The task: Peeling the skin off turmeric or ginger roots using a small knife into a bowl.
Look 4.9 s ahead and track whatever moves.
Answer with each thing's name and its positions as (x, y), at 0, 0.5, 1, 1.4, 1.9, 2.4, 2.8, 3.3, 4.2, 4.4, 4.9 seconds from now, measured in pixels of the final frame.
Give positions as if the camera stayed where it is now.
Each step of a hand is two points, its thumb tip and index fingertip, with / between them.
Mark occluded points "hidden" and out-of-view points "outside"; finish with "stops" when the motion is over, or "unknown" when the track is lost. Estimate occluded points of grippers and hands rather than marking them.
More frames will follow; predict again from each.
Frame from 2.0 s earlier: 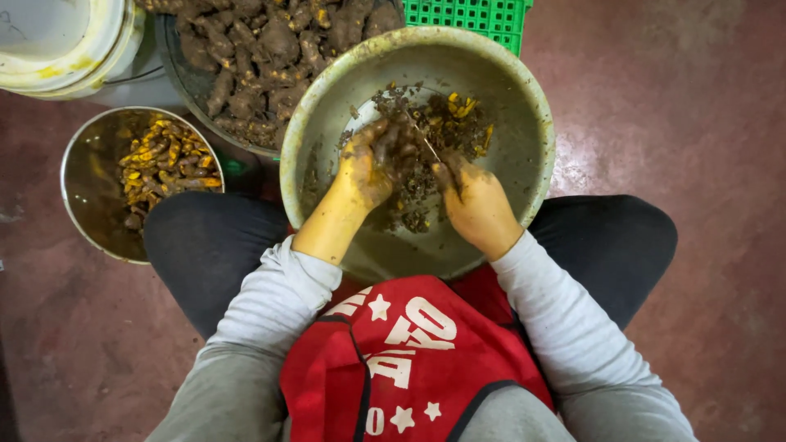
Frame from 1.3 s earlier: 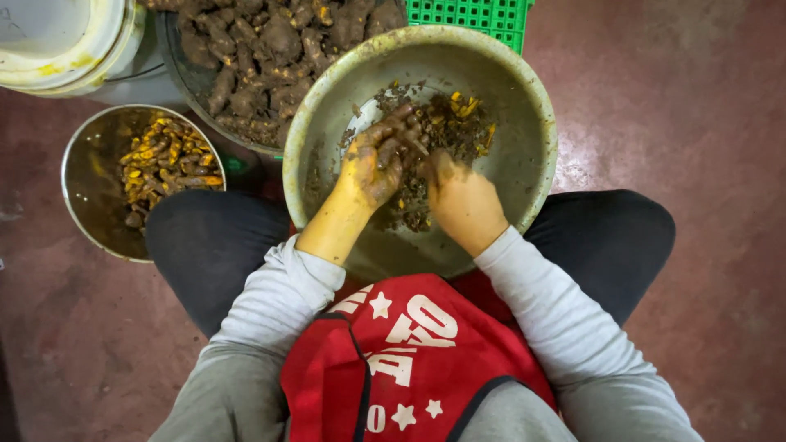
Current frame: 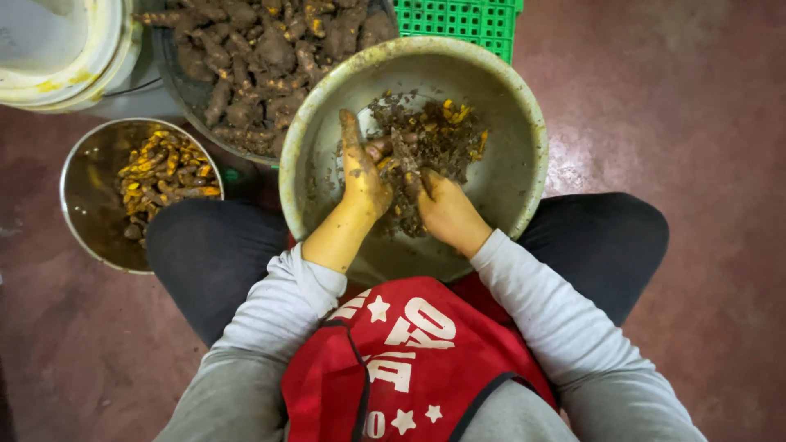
small knife: (409, 166) (394, 186) (409, 182) (408, 191) (403, 181) (413, 164) (399, 174) (401, 182) (403, 178) (412, 162) (408, 164)
left hand: (335, 118)/(404, 127) (336, 122)/(415, 137) (339, 114)/(420, 121) (346, 117)/(402, 130) (373, 136)/(401, 112) (358, 116)/(405, 119) (353, 118)/(406, 128) (352, 123)/(404, 138) (378, 123)/(390, 115) (370, 114)/(392, 113) (360, 130)/(406, 104)
right hand: (415, 185)/(414, 191) (398, 198)/(400, 202) (411, 200)/(417, 196) (420, 211)/(433, 207) (409, 191)/(406, 174) (418, 184)/(426, 178) (410, 206)/(416, 196) (410, 210)/(418, 199) (407, 205)/(408, 201) (431, 175)/(436, 170) (415, 175)/(421, 170)

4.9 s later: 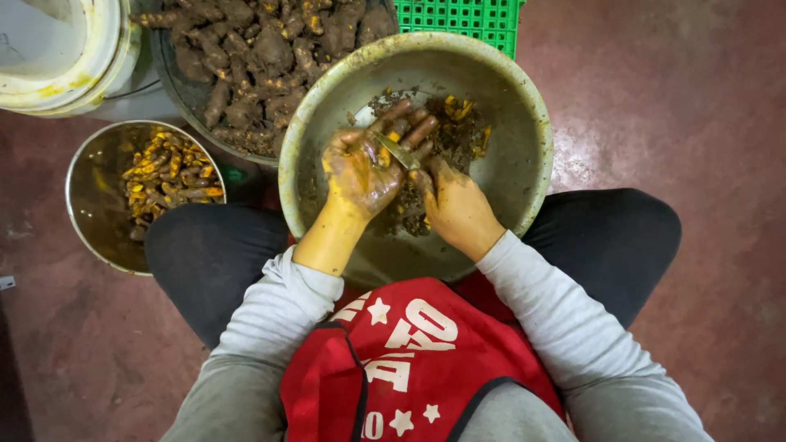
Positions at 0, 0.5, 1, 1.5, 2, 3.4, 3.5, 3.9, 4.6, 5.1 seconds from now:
small knife: (409, 162) (411, 157) (417, 135) (418, 134) (409, 148) (407, 159) (407, 156) (413, 148) stops
left hand: (359, 129)/(406, 102) (397, 158)/(414, 107) (397, 161)/(401, 128) (402, 148)/(414, 111) (382, 132)/(408, 113) (400, 172)/(408, 102) (390, 159)/(407, 102) (393, 165)/(409, 109) (386, 139)/(406, 104) (391, 141)/(416, 105)
right hand: (416, 174)/(422, 168) (416, 169)/(425, 166) (425, 145)/(433, 151) (430, 147)/(433, 147) (422, 161)/(424, 161) (423, 174)/(422, 160) (419, 174)/(431, 163) (427, 166)/(437, 160) (423, 162)/(425, 157) (426, 163)/(428, 154)

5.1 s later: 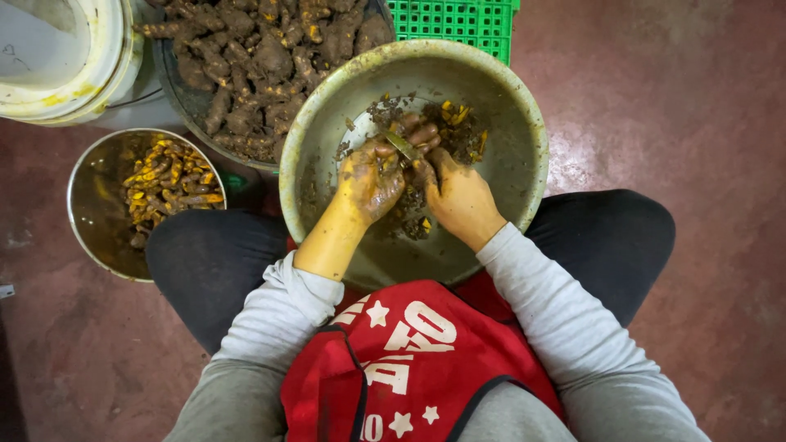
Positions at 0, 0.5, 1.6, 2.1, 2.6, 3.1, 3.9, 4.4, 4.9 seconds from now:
small knife: (409, 151) (418, 142) (413, 149) (397, 167) (408, 154) (407, 153) (412, 148) stops
left hand: (390, 146)/(414, 111) (395, 156)/(400, 145) (389, 129)/(399, 124) (389, 141)/(399, 131) (398, 141)/(402, 134) (403, 146)/(405, 130) (411, 174)/(407, 147) (390, 147)/(392, 143) (405, 140)/(408, 130)
right hand: (424, 167)/(426, 158) (428, 153)/(431, 156) (422, 160)/(427, 158) (410, 177)/(416, 176) (419, 167)/(425, 165) (419, 164)/(425, 161) (421, 161)/(429, 156) (426, 156)/(434, 158) (422, 154)/(433, 158)

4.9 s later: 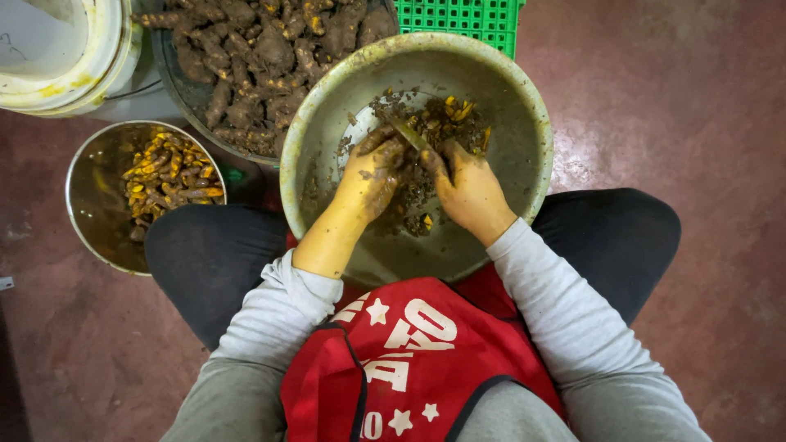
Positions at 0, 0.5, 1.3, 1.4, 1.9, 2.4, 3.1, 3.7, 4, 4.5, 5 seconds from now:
small knife: (416, 141) (415, 145) (414, 144) (415, 143) (414, 144) (414, 146) (426, 136) (428, 142) (414, 147) (401, 163) (407, 160)
small turmeric root piece: (400, 150) (401, 146) (402, 145) (403, 145) (404, 145) (403, 147) (405, 149) (397, 154) (392, 156) (385, 158) (384, 159)
left hand: (407, 136)/(410, 125) (386, 143)/(392, 139) (388, 148)/(393, 142) (383, 148)/(388, 142) (385, 142)/(392, 139) (388, 149)/(394, 144) (414, 163)/(409, 125) (400, 146)/(406, 125) (363, 123)/(380, 122) (333, 118)/(401, 128) (327, 115)/(396, 128)
right hand: (424, 150)/(435, 154) (429, 160)/(440, 159) (432, 163)/(440, 151) (432, 163)/(439, 151) (429, 158)/(438, 155) (428, 159)/(439, 156) (436, 152)/(442, 146) (434, 150)/(440, 152) (422, 160)/(428, 160) (411, 172)/(412, 189) (413, 168)/(412, 185)

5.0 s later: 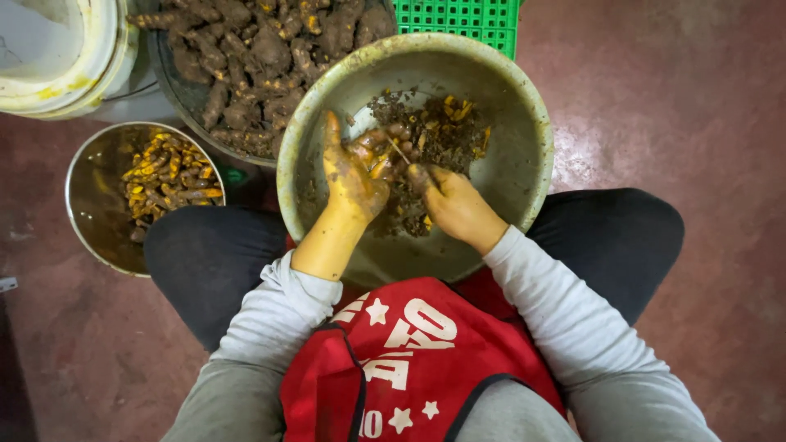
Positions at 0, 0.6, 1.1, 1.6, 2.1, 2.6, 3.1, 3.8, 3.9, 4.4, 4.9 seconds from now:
small knife: (405, 160) (396, 185) (386, 186) (406, 202) (408, 198) (415, 193) (435, 170) (413, 153) (404, 152) (445, 161) (484, 170)
small turmeric root piece: (382, 160) (376, 156) (379, 153) (317, 141) (121, 151) hidden hidden hidden hidden hidden hidden
left hand: (324, 115)/(394, 128) (326, 116)/(387, 129) (335, 113)/(385, 121) (297, 105)/(317, 110) (40, 150)/(73, 129) (18, 157)/(51, 136) (391, 152)/(380, 132) (403, 192)/(403, 193) (409, 196)/(407, 191) (450, 225)/(442, 190) (422, 247)/(422, 191)
right hand: (411, 168)/(411, 185) (403, 196)/(398, 204) (397, 197)/(397, 208) (407, 209)/(439, 209) (418, 210)/(438, 199) (416, 209)/(441, 197) (436, 191)/(434, 181) (430, 183)/(442, 144) (429, 198)/(464, 142) (438, 195)/(440, 179) (476, 198)/(472, 190)

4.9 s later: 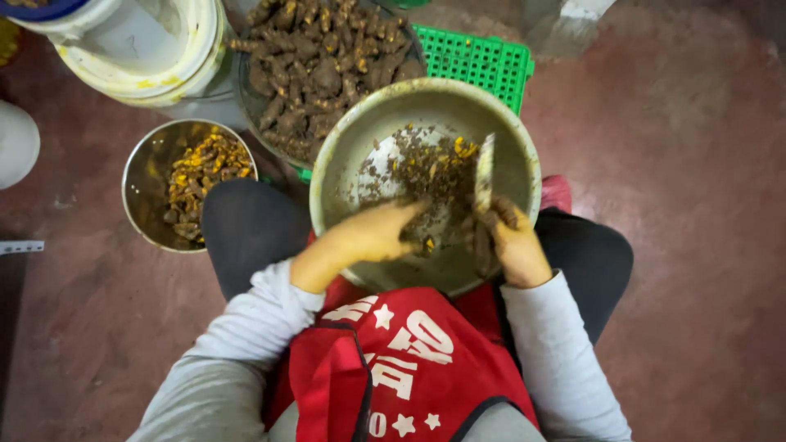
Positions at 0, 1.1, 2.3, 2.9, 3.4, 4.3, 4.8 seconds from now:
small knife: (483, 190) (442, 191) (435, 204) (443, 184) (481, 186) (463, 177) (460, 170)
handful of unpeeled turmeric roots: hidden (343, 40) (370, 56) (345, 34) (438, 203) (435, 197) (437, 203)
left hand: (421, 249)/(428, 205) (360, 66)/(357, 57) (397, 68)/(373, 56) (340, 13)/(339, 11) (451, 204)/(450, 184) (444, 204)/(438, 198) (436, 207)/(430, 202)
right hand: (474, 213)/(471, 207) (446, 211)/(445, 200) (435, 219)/(435, 198) (435, 210)/(443, 191) (456, 180)/(456, 184) (449, 172)/(453, 191) (447, 183)/(458, 191)

